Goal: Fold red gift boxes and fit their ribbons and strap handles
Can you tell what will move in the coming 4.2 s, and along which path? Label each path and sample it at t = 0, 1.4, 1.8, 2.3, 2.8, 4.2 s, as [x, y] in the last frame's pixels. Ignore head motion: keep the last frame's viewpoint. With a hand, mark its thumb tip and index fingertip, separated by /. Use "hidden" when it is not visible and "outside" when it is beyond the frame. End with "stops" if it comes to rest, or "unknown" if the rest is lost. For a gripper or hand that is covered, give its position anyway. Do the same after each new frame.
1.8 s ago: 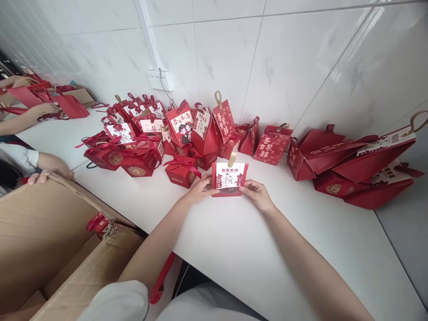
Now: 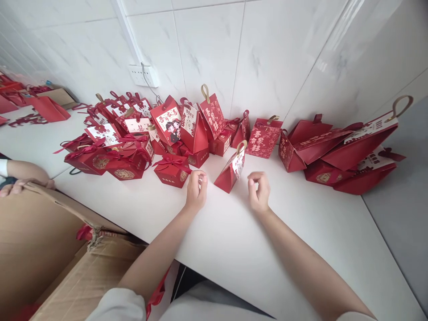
red triangular gift box with white card, window and gold strap: [231, 172] [223, 179] [230, 166] [225, 173] [225, 173] [223, 164]
left hand: [206, 178]/[207, 177] [211, 192]/[209, 189] [212, 183]/[213, 171] [214, 184]/[211, 168] [214, 184]/[214, 170] [208, 182]/[207, 177]
right hand: [249, 180]/[245, 178] [236, 190]/[236, 187] [249, 175]/[246, 179] [240, 178]/[244, 165] [231, 186]/[234, 172] [239, 184]/[236, 177]

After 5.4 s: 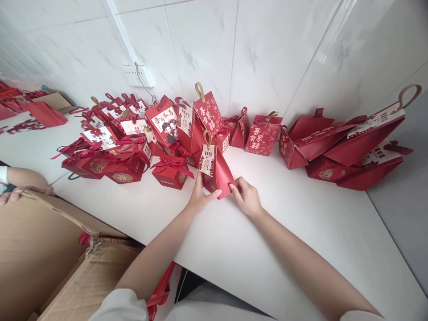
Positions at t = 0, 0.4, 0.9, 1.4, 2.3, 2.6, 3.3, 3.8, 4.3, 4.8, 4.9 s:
red triangular gift box with white card, window and gold strap: [215, 171] [218, 167] [229, 190] [231, 187] [233, 181] [232, 175] [233, 177] [224, 173] [229, 172] [231, 174] [235, 174]
left hand: [221, 190]/[206, 165] [219, 190]/[200, 164] [208, 184]/[214, 172] [220, 190]/[218, 180] [221, 187]/[221, 176] [218, 183]/[221, 173] [217, 186]/[217, 177] [228, 195]/[218, 173] [221, 189]/[219, 188] [219, 191]/[219, 190] [217, 189]/[218, 186]
right hand: [231, 186]/[236, 189] [236, 182]/[235, 189] [252, 194]/[245, 167] [245, 180]/[245, 170] [248, 177]/[247, 164] [247, 179]/[240, 174] [237, 190]/[247, 178] [230, 191]/[234, 179] [234, 190]/[235, 191] [231, 195]/[235, 200] [229, 197]/[234, 203]

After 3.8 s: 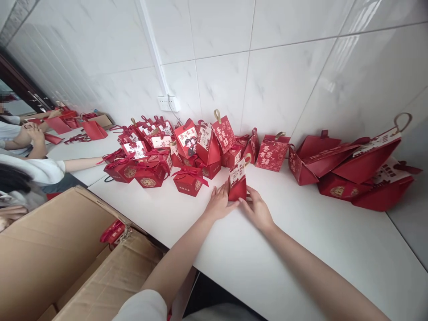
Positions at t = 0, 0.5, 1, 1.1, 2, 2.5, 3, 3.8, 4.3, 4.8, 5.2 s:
red triangular gift box with white card, window and gold strap: [237, 182] [241, 182] [243, 183] [246, 183] [243, 180] [246, 180] [246, 179] [245, 184] [243, 193] stops
left hand: [240, 203]/[231, 183] [234, 196]/[231, 197] [231, 199]/[231, 199] [230, 196]/[231, 194] [226, 181]/[233, 179] [231, 179]/[236, 182] [232, 174]/[238, 177] [235, 179]/[234, 175] [234, 176]/[232, 166] [240, 183]/[243, 163] [254, 183]/[241, 183]
right hand: [242, 199]/[245, 188] [246, 198]/[247, 201] [242, 203]/[246, 209] [241, 204]/[246, 211] [258, 189]/[253, 188] [255, 187]/[253, 183] [255, 188]/[251, 182] [257, 192]/[253, 190] [277, 192]/[267, 188] [378, 140]/[348, 150] [257, 170]/[261, 174]

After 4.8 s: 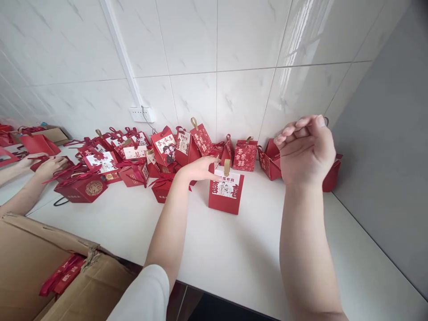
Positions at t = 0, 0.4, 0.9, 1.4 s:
left hand: [222, 178]/[222, 162] [234, 178]/[223, 180] [232, 186]/[235, 179] [228, 174]/[229, 178]
right hand: [310, 118]/[295, 129] [235, 165]/[239, 168] [244, 173]/[246, 177] [244, 176]/[244, 176]

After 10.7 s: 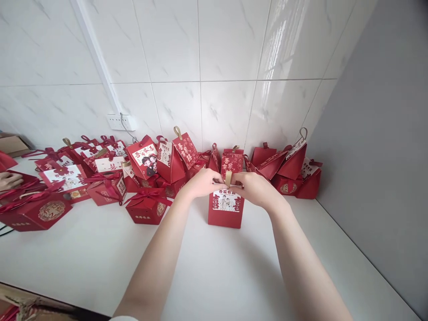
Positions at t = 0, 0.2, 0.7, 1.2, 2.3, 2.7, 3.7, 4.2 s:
left hand: [228, 186]/[225, 189] [229, 186]/[224, 189] [229, 188]/[224, 187] [230, 187]/[229, 187] [226, 187]/[225, 185] [228, 185]/[228, 186] [237, 188]/[236, 184] [237, 185]/[231, 188]
right hand: [233, 186]/[234, 188] [233, 185]/[233, 188] [238, 184]/[232, 183] [235, 186]/[233, 187] [232, 187]/[233, 188] [237, 185]/[235, 189] [237, 178]/[243, 182] [238, 176]/[243, 179]

